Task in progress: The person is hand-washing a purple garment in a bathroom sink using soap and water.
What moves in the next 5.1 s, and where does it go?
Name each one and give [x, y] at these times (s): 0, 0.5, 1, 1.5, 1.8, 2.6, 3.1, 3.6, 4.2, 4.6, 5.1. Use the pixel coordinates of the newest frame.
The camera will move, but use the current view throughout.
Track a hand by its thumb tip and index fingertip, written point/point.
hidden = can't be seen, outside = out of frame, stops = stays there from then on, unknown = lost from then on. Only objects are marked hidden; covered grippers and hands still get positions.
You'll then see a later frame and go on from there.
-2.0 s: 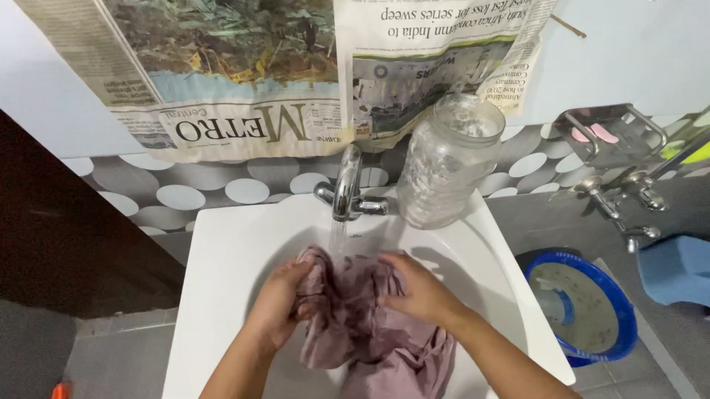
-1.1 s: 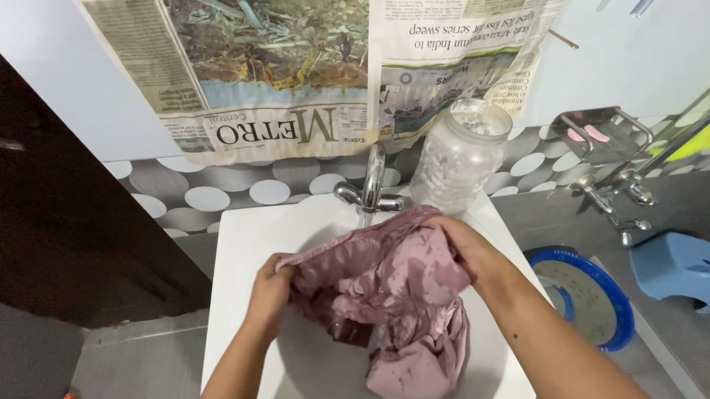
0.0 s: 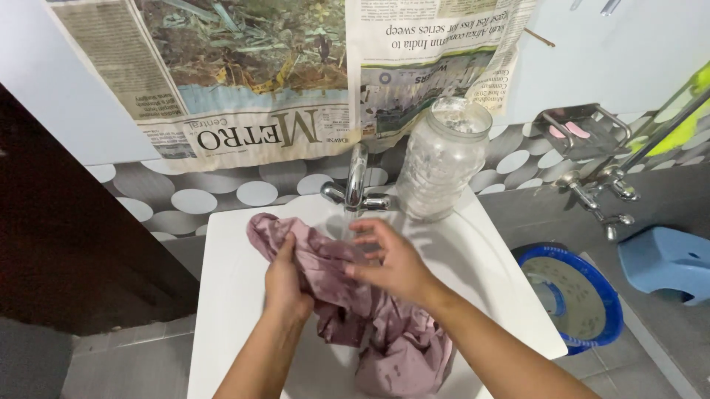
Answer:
purple garment: [355, 299] [348, 269] [354, 283] [339, 265] [338, 271] [325, 258] [335, 247] [333, 254] [347, 267] [364, 273] [350, 272]
left hand: [303, 233]/[320, 231] [237, 232]/[273, 214] [349, 246]/[350, 238] [329, 233]/[351, 235] [348, 237]/[358, 239] [349, 241]/[377, 249] [334, 205]/[345, 210] [331, 222]/[372, 230] [347, 233]/[369, 250] [347, 266]/[355, 263] [229, 234]/[238, 228]
right hand: [351, 264]/[350, 235] [352, 235]/[341, 223] [316, 249]/[319, 212] [365, 218]/[360, 205] [345, 219]/[345, 221] [347, 212]/[349, 223] [359, 247]/[361, 221] [358, 221]/[354, 214] [365, 273]/[361, 227] [400, 278]/[390, 229] [499, 236]/[506, 230]

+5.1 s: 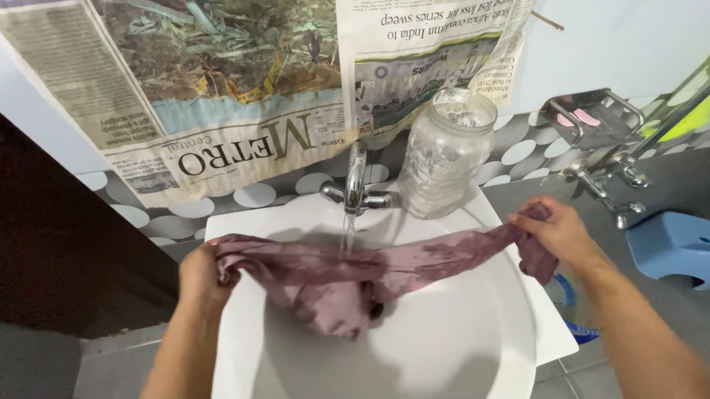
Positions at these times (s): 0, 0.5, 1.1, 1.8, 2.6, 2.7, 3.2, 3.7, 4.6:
purple garment: [349, 279] [367, 286] [343, 281] [359, 288] [333, 309] [336, 309] [349, 276] [341, 267] [352, 291]
left hand: [220, 246]/[229, 239] [347, 307]/[334, 255] [235, 273]/[242, 256] [355, 292]/[359, 261] [307, 232]/[326, 226] [316, 236]/[330, 233] [373, 297]/[315, 245] [309, 242]/[314, 231] [316, 259]/[338, 265]
right hand: [503, 233]/[510, 226] [415, 275]/[409, 255] [471, 212]/[467, 208] [497, 212]/[489, 203] [338, 287]/[341, 228] [347, 273]/[340, 235] [415, 211]/[398, 212] [399, 258]/[403, 255] [349, 251]/[342, 250]

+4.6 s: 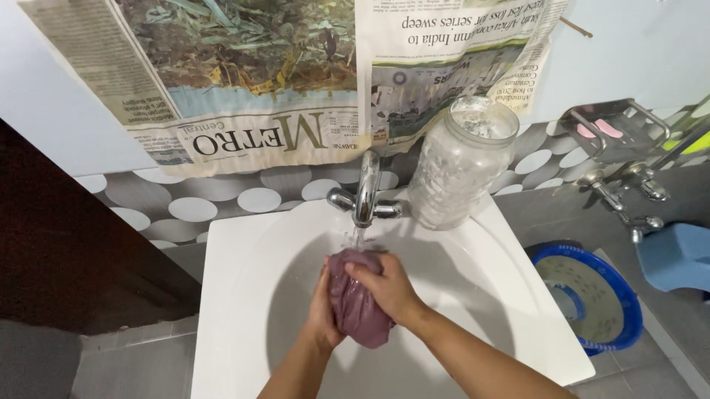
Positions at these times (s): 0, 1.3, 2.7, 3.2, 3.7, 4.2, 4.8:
purple garment: [358, 299] [368, 278] [359, 286] [356, 283] [350, 287] [355, 295] [366, 317]
left hand: [323, 265]/[344, 271] [324, 250]/[332, 249] [349, 265]/[342, 261] [323, 255]/[342, 253] [296, 253]/[307, 258] [308, 252]/[325, 258] [337, 296]/[318, 291]
right hand: [357, 259]/[350, 257] [383, 239]/[367, 236] [373, 249]/[368, 253] [384, 250]/[369, 252] [418, 256]/[422, 251] [387, 276]/[381, 275] [410, 279]/[413, 262]

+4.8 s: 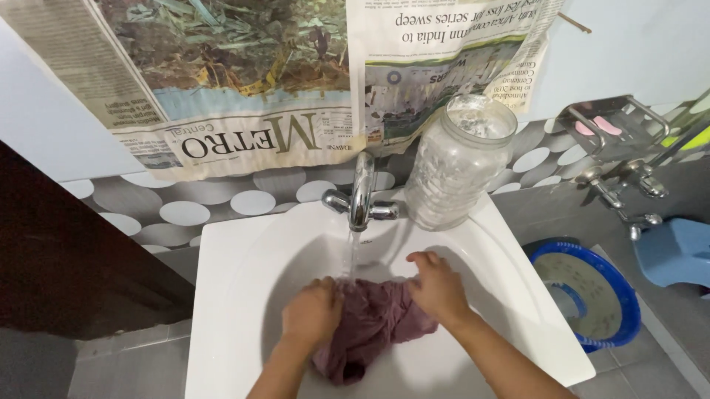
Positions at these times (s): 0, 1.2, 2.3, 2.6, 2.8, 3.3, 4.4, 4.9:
purple garment: [366, 321] [372, 321] [383, 330] [387, 339] [376, 349] [372, 332] stops
clear plastic detergent jar: [458, 163] [458, 163] [458, 163] [458, 163] [458, 163] [458, 163] [457, 168] [487, 216]
left hand: [337, 299]/[317, 294] [375, 342]/[367, 306] [370, 393]/[366, 348] [377, 346]/[370, 332] [374, 307]/[373, 297] [369, 281]/[369, 251] [486, 224]/[440, 141] [522, 270]/[533, 185]
right hand: [411, 282]/[414, 264] [374, 337]/[374, 297] [416, 387]/[408, 354] [410, 363]/[410, 340] [390, 347]/[390, 325] [384, 330]/[382, 308] [529, 191]/[518, 166] [485, 234]/[469, 216]

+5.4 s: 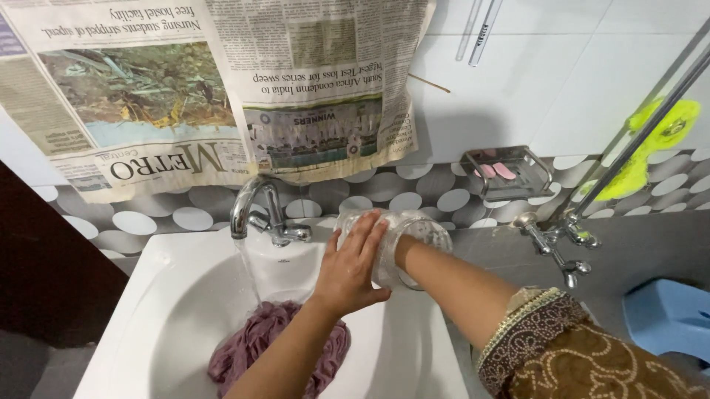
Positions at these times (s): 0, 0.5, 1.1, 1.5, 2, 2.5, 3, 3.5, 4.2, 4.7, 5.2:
clear plastic detergent jar: [394, 246] [379, 213] [347, 200] [352, 195] stops
left hand: [385, 296]/[383, 222] [377, 257]/[354, 183] [351, 211]/[310, 158] [314, 246]/[288, 209] [225, 315]/[229, 310] [242, 277]/[255, 277] [248, 253]/[261, 254] [245, 258]/[262, 264] [276, 269]/[281, 281] [257, 258]/[255, 270] [252, 253]/[244, 263]
right hand: [362, 271]/[344, 238] [377, 231]/[364, 222] [369, 174]/[365, 159] [325, 316]/[318, 306] [287, 326]/[280, 319] [270, 317]/[277, 306] [290, 304]/[280, 313] [279, 286]/[270, 293] [240, 292]/[236, 307] [242, 242]/[241, 255] [260, 249]/[251, 257]

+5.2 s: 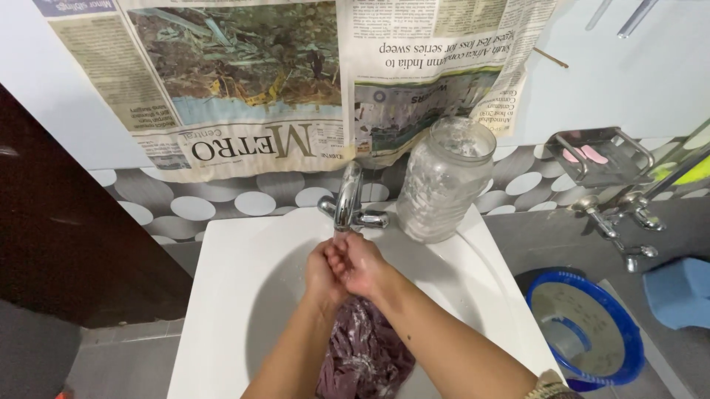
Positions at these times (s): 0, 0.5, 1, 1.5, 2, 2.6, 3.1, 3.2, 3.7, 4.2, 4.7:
purple garment: [362, 352] [362, 352] [362, 352] [362, 352] [362, 352] [362, 352] [338, 346] [335, 341] [360, 343] [368, 354] [363, 338]
left hand: [328, 244]/[325, 254] [328, 280]/[345, 281] [327, 275]/[344, 277] [333, 268]/[349, 268] [376, 259]/[389, 259] [406, 260]/[391, 236] unknown
right hand: [341, 239]/[335, 247] [363, 244]/[371, 214] [369, 230]/[375, 210] [367, 212]/[377, 223] [407, 254]/[411, 261] [431, 248]/[458, 228] [360, 339]/[369, 329] [349, 364]/[357, 350] [387, 320]/[385, 308] [373, 309]/[375, 315] [359, 316]/[364, 316]

